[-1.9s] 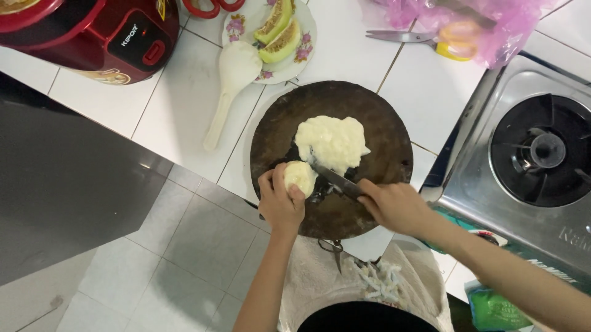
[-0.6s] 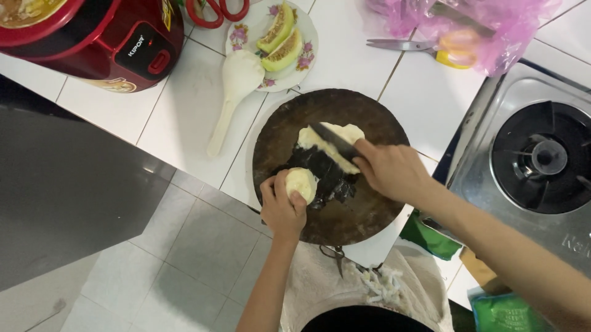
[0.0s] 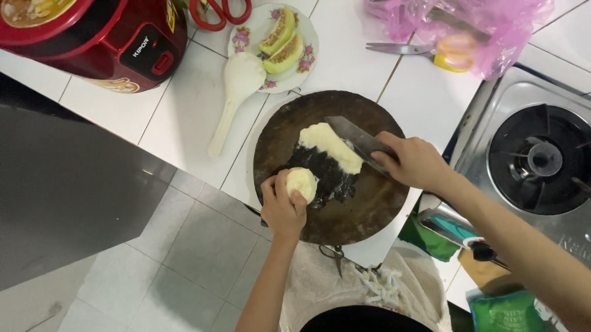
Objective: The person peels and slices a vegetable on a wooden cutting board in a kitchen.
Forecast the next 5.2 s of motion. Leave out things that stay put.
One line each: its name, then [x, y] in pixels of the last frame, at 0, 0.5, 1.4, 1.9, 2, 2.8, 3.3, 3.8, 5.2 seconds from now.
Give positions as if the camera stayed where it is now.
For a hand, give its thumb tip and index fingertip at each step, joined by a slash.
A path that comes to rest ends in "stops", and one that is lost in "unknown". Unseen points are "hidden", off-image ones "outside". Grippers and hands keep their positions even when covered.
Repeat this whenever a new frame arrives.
large kitchen knife: [369, 149] [408, 153] [335, 197] [330, 198] stops
right hand: [376, 156]/[378, 145] [403, 136]/[394, 136] [332, 196]/[345, 200] [330, 200]/[343, 205] [330, 196]/[343, 201] [333, 204]/[346, 207] [334, 203]/[343, 206] [331, 204]/[343, 208] [332, 204]/[344, 211]

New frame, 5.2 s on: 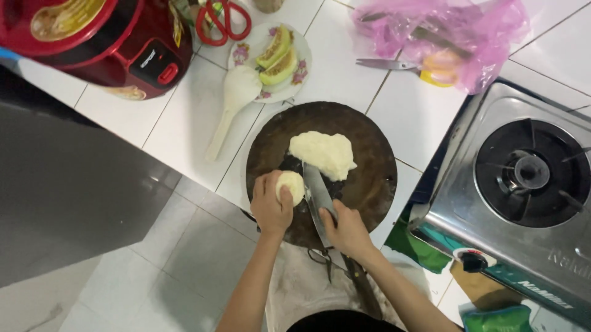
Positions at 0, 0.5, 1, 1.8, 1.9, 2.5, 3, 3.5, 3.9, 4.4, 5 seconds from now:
right hand: [322, 209]/[334, 216] [315, 203]/[323, 206] [323, 201]/[334, 207] [328, 209]/[337, 214] [323, 203]/[331, 210] [323, 208]/[335, 216] [325, 209]/[335, 215] [321, 207]/[333, 216] [319, 211]/[333, 219] [322, 213]/[335, 223] [319, 213]/[330, 224]

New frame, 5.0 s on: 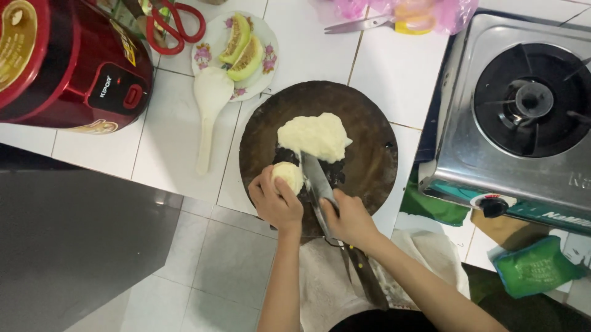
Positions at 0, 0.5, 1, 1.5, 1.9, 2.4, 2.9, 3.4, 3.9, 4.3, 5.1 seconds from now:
right hand: [322, 202]/[336, 209] [314, 198]/[324, 204] [319, 200]/[333, 208] [320, 201]/[333, 207] [319, 200]/[333, 210] [321, 202]/[334, 210] [316, 203]/[330, 211] [314, 198]/[325, 203] [320, 197]/[332, 206] [317, 192]/[327, 199] [322, 199]/[332, 205]

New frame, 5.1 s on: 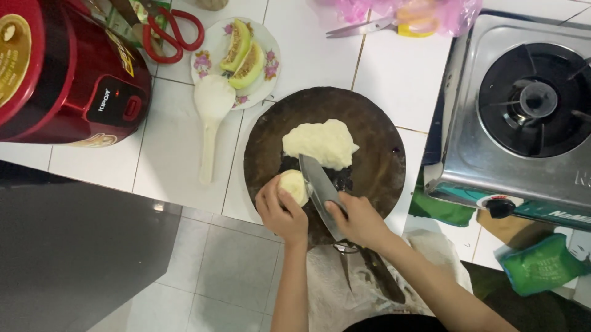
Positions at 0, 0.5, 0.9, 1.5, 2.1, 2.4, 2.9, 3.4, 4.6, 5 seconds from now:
large kitchen knife: [326, 198] [337, 186] [343, 132] [336, 168] [325, 200] [323, 200] [326, 196] [327, 204] [321, 198] [320, 196]
right hand: [327, 204]/[338, 210] [338, 193]/[351, 191] [350, 153]/[361, 153] [338, 175]/[352, 177] [325, 206]/[338, 213] [324, 206]/[337, 214] [327, 204]/[338, 213] [328, 209]/[332, 211] [321, 206]/[335, 216] [321, 203]/[335, 214]

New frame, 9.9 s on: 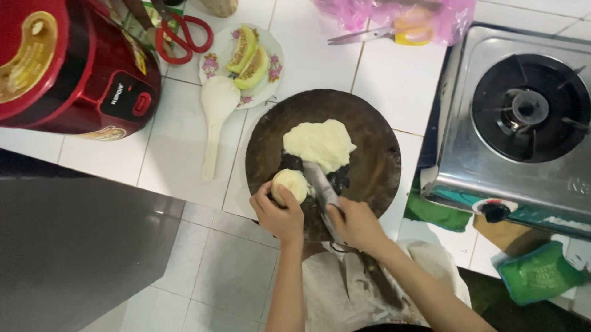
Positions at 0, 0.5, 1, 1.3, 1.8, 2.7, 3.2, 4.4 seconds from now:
large kitchen knife: [327, 201] [345, 172] [340, 184] [342, 183] [332, 172] [327, 179] [327, 187] [324, 189]
left hand: [279, 186]/[271, 185] [284, 184]/[273, 179] [289, 188]/[268, 179] [289, 188]/[268, 180] [287, 188]/[268, 180] [287, 190]/[267, 182] [289, 189]/[267, 181] [289, 195]/[273, 184]
right hand: [325, 206]/[338, 213] [350, 181]/[356, 183] [343, 192]/[353, 192] [349, 193]/[361, 190] [340, 183]/[352, 180] [334, 190]/[348, 188] [334, 199]/[348, 196] [323, 193]/[338, 196]

